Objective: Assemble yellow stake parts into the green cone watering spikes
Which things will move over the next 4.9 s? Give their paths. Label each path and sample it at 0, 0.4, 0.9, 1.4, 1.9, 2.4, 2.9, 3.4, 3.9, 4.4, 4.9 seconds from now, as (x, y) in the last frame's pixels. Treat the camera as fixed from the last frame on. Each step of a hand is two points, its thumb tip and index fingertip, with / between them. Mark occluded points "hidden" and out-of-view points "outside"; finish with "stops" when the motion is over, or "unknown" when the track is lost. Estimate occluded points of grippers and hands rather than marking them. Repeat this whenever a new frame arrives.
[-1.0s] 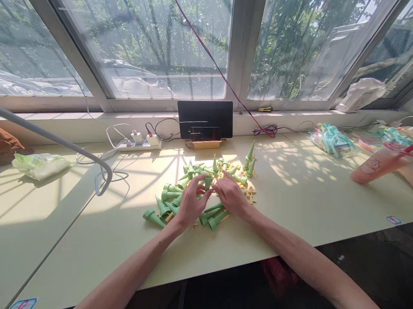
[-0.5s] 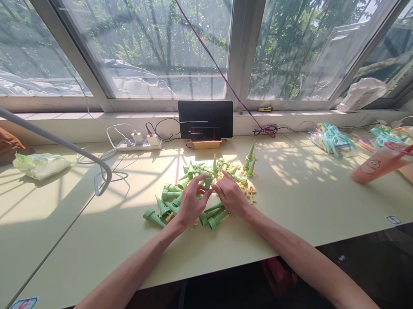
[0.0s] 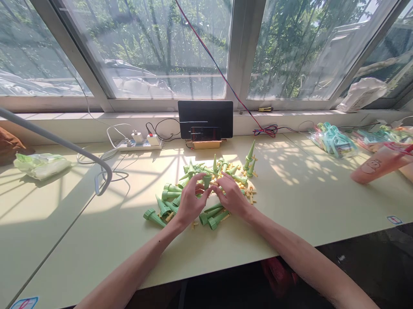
right hand: (213, 187)/(214, 193) (214, 186)/(216, 193) (216, 186)/(220, 194) (216, 186)/(224, 195) (215, 185)/(224, 195) (215, 185)/(221, 195) (217, 184)/(222, 196) (218, 182)/(223, 195) (219, 181)/(220, 193) (218, 182)/(222, 194) (218, 182)/(223, 196)

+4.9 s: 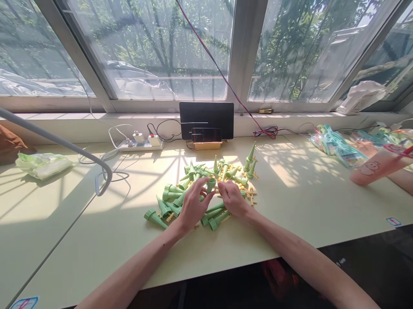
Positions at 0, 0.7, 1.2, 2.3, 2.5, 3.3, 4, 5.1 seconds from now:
green cone watering spike: (211, 185) (208, 184) (206, 182) (210, 186) (213, 184) (219, 181) (216, 182) (209, 187)
left hand: (214, 192)/(211, 181) (212, 190)/(209, 179) (212, 188)/(206, 177) (212, 191)/(211, 181) (213, 191)/(211, 179) (207, 197)/(209, 199) (209, 195)/(210, 196) (206, 186)/(208, 184)
right hand: (219, 183)/(224, 197) (221, 179)/(227, 195) (222, 178)/(223, 190) (213, 190)/(210, 187) (218, 183)/(217, 184) (223, 177)/(223, 178) (224, 179)/(219, 180) (218, 186)/(214, 185)

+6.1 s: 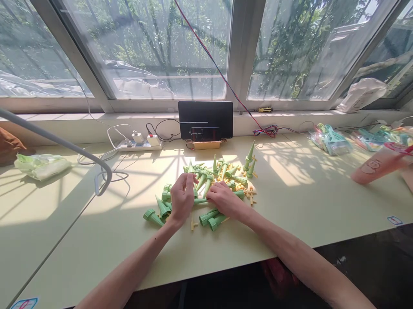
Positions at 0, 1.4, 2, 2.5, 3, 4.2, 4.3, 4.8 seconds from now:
green cone watering spike: (201, 201) (198, 180) (196, 181) (197, 182) stops
left hand: (192, 175)/(197, 180) (193, 174)/(190, 171) (194, 175)/(192, 172) (196, 175)/(194, 172) stops
right hand: (210, 197)/(211, 203) (213, 189)/(212, 180) (214, 188)/(210, 181) (211, 190)/(209, 180) (214, 191)/(211, 182) (210, 191)/(216, 188) (210, 192)/(216, 188) (213, 189)/(216, 188)

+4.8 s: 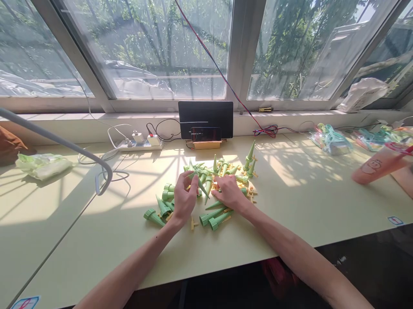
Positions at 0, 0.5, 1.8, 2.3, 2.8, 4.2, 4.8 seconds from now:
green cone watering spike: (199, 184) (200, 184) (205, 188) (206, 189) (206, 190) stops
left hand: (199, 176)/(196, 174) (200, 177)/(198, 174) (204, 178)/(203, 180) (205, 179)/(207, 181) (206, 179)/(207, 181) (208, 182)/(208, 181) (209, 185)/(209, 182)

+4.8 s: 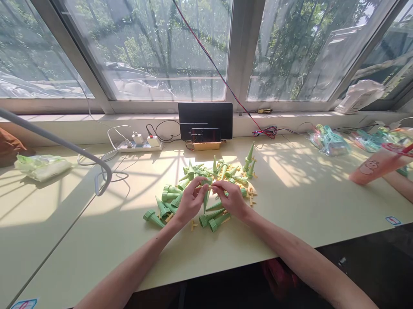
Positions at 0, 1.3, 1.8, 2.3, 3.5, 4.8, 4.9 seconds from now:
green cone watering spike: (206, 194) (208, 188) (209, 187) (208, 187) (204, 187) (208, 185) (208, 185)

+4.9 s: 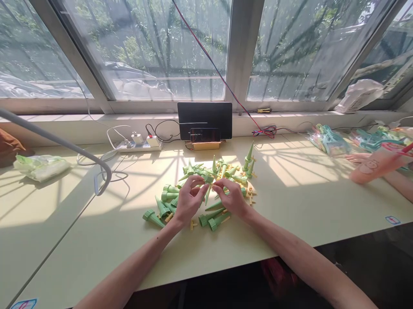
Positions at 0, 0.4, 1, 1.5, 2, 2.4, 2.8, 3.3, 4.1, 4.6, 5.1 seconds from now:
green cone watering spike: (207, 185) (209, 183) (211, 183) (212, 184) (213, 184) (214, 183) (214, 183) (211, 192) (211, 185) stops
left hand: (209, 186)/(204, 182) (210, 187)/(206, 184) (211, 188)/(206, 183) (212, 190)/(209, 182) (212, 191)/(212, 183) (212, 190)/(212, 183) (203, 181)/(208, 196) (207, 185)/(207, 204) (214, 191)/(211, 198) (216, 194)/(214, 192) (216, 194)/(215, 190)
right hand: (214, 186)/(213, 188) (216, 185)/(217, 193) (218, 182)/(219, 194) (218, 180)/(222, 194) (218, 181)/(223, 194) (219, 181)/(222, 193) (221, 181)/(223, 192) (217, 186)/(218, 195) (218, 185)/(222, 195) stops

